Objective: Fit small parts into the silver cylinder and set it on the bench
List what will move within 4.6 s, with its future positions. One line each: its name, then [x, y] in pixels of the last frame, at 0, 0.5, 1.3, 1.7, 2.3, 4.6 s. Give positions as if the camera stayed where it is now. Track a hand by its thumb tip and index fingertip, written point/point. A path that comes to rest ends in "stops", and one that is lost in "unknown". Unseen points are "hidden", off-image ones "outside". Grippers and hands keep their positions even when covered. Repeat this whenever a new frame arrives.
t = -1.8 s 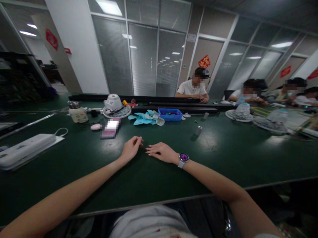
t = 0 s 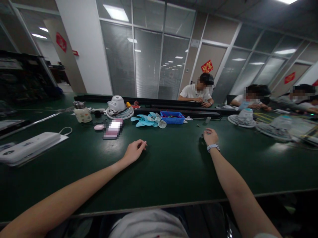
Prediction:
silver metal cylinder: [200, 134] [200, 134] [200, 134] [200, 134] [202, 133] [208, 134]
right hand: [206, 131]/[206, 129] [201, 130]/[201, 128] [200, 128]/[203, 124] [200, 129]/[202, 125] [199, 135]/[202, 130] [205, 134]/[213, 129]

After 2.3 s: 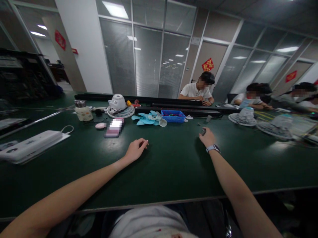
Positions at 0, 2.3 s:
silver metal cylinder: [203, 132] [212, 133]
right hand: [200, 134]/[203, 129] [206, 133]/[214, 128]

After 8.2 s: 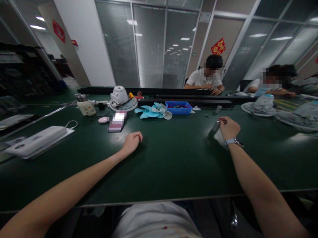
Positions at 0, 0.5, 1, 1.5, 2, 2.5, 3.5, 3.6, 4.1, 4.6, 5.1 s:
silver metal cylinder: [216, 127] [216, 127] [213, 125] [159, 145] [159, 145] [163, 143] [223, 130] stops
left hand: [138, 138]/[141, 141] [138, 138]/[141, 141] [138, 139]/[142, 142] [153, 141]/[155, 137] [156, 139]/[157, 137] [150, 142]/[152, 140] [140, 140]/[145, 143] stops
right hand: [221, 119]/[220, 119] [220, 120]/[219, 120] [204, 125]/[209, 122] [156, 154]/[157, 142] [156, 154]/[159, 146] [161, 148]/[162, 141] [178, 134]/[178, 125] [161, 148]/[156, 140] [162, 147]/[157, 147] [230, 121]/[229, 117] [227, 123]/[226, 120]

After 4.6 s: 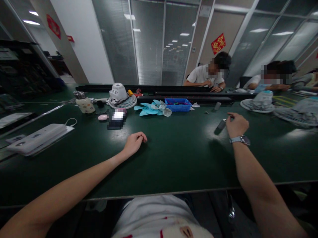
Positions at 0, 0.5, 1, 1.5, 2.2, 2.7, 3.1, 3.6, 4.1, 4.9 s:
silver metal cylinder: [221, 126] [221, 126] [221, 126] [221, 126] [225, 123] [160, 137] [161, 139] [158, 139] stops
left hand: [141, 138]/[146, 141] [142, 138]/[146, 141] [142, 136]/[146, 138] [130, 123]/[122, 116] [148, 137]/[150, 135] [155, 139]/[156, 132] [159, 138]/[160, 136] [152, 133]/[150, 134] [151, 142]/[149, 133] [143, 144]/[139, 144]
right hand: [229, 117]/[228, 113] [226, 119]/[225, 117] [227, 119]/[225, 116] [227, 119]/[225, 117] [219, 122]/[225, 119] [157, 144]/[157, 133] [157, 147]/[157, 138] stops

